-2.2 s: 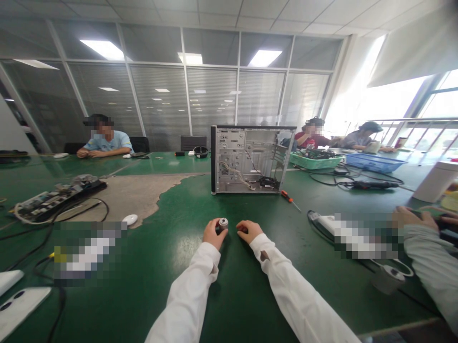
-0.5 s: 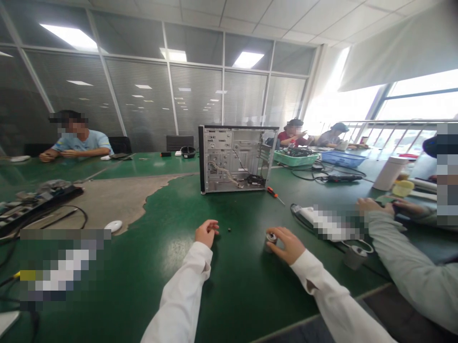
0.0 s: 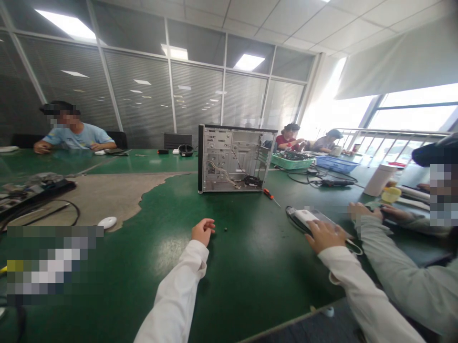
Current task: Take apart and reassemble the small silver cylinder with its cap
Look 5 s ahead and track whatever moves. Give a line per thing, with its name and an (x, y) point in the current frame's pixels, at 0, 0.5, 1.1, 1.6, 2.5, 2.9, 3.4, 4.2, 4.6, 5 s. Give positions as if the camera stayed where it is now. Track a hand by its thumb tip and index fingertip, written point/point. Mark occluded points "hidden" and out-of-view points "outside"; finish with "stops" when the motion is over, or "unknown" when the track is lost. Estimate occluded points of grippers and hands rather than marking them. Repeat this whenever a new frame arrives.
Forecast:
small silver cylinder: (297, 243) (325, 245) stops
small silver cylinder: (347, 258) (347, 258) hidden hidden hidden (262, 241) (213, 220) (216, 223) stops
small dark cap: (225, 229) (222, 230) (323, 227) (328, 230) hidden hidden (213, 217) (214, 219) hidden hidden
left hand: (209, 230)/(215, 222) (208, 231)/(214, 223) (208, 230)/(214, 222) (208, 231)/(213, 223) (208, 231)/(214, 223) (208, 230)/(213, 223) (215, 228)/(213, 218) (217, 229)/(215, 220) stops
right hand: (309, 235)/(306, 225) (226, 232)/(219, 232) (325, 232)/(320, 228) (331, 233)/(327, 231) unknown

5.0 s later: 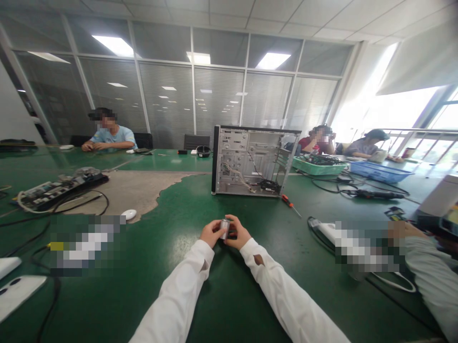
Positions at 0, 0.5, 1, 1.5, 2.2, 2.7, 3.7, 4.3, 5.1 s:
left hand: (227, 230)/(225, 223) (224, 226)/(225, 219) (221, 222)/(228, 220) (228, 229)/(225, 221) (223, 224)/(222, 220) stops
right hand: (227, 242)/(227, 218) (224, 244)/(226, 218) (223, 243)/(227, 220) (225, 242)/(229, 219) (223, 245)/(226, 219) (222, 243)/(228, 222) (223, 244)/(228, 218) (222, 241)/(227, 220) (229, 225)/(227, 226)

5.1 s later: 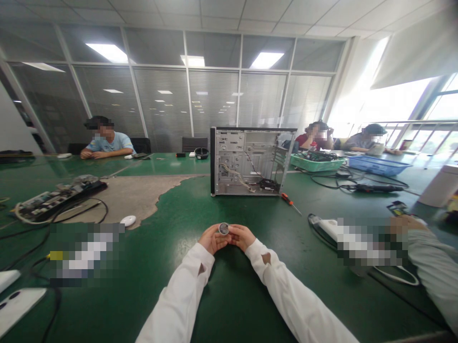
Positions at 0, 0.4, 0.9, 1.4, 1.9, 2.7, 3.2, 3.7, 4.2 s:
left hand: (221, 225)/(227, 227) (221, 224)/(227, 227) (227, 226)/(227, 226) (228, 229)/(226, 225) (229, 230)/(226, 224) (227, 236)/(226, 226) (224, 233)/(221, 223) (232, 243)/(230, 231) (232, 243)/(230, 230)
right hand: (228, 227)/(227, 228) (230, 227)/(227, 229) (229, 228)/(227, 230) (228, 228)/(227, 230) (227, 230)/(227, 229) (228, 242)/(226, 220) (233, 229)/(236, 215) (232, 230)/(229, 228) (231, 230)/(229, 230)

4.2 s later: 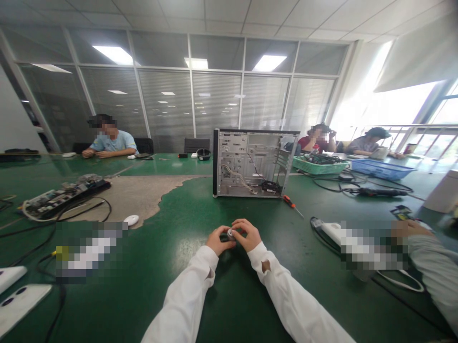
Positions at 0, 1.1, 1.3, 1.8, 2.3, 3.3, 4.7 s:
small silver cylinder: (230, 234) (223, 230) (225, 232) (225, 232) (228, 236) (394, 283) (391, 289)
small dark cap: (230, 231) (237, 235) (237, 235) (237, 235) (237, 235) (237, 235) (402, 276)
left hand: (235, 244)/(233, 232) (225, 238)/(226, 227) (220, 238)/(225, 227) (219, 238)/(224, 228) (220, 238)/(225, 230) stops
right hand: (233, 231)/(232, 231) (254, 234)/(247, 228) (254, 234)/(247, 228) (254, 234)/(247, 229) (230, 242)/(226, 230) (382, 285)/(398, 271) (404, 282)/(403, 274)

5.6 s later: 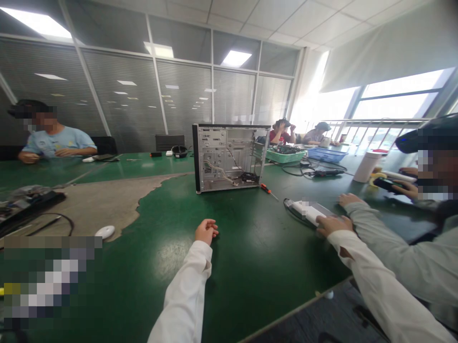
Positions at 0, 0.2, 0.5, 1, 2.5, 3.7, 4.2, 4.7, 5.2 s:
small silver cylinder: (309, 225) (306, 223) (234, 224) (213, 224) (219, 229) stops
left hand: (212, 231)/(214, 223) (213, 230)/(215, 223) (214, 228)/(215, 221) (218, 232)/(214, 218) (217, 224)/(226, 224) (216, 222)/(221, 224) (224, 225)/(219, 225) (221, 224)/(215, 223) (216, 221)/(215, 220)

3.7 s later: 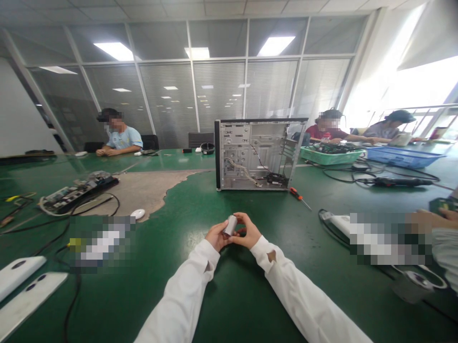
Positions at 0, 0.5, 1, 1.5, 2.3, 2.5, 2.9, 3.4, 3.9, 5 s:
small silver cylinder: (230, 226) (232, 228) (230, 228) (229, 227) (231, 223) (225, 220) (220, 218) (231, 226) stops
left hand: (228, 222)/(234, 225) (236, 227)/(231, 225) (232, 225)/(228, 222) (228, 222)/(229, 220) (236, 231)/(233, 223) (231, 227)/(227, 218) (224, 221)/(218, 212) (235, 228)/(233, 228) (224, 218)/(234, 232) (233, 225)/(236, 234)
right hand: (232, 240)/(234, 217) (234, 240)/(235, 217) (231, 243)/(233, 218) (231, 242)/(233, 218) (236, 237)/(232, 216) (236, 237)/(229, 216) (236, 238)/(226, 218) (234, 242)/(232, 214) (233, 229)/(237, 221) (235, 225)/(238, 224)

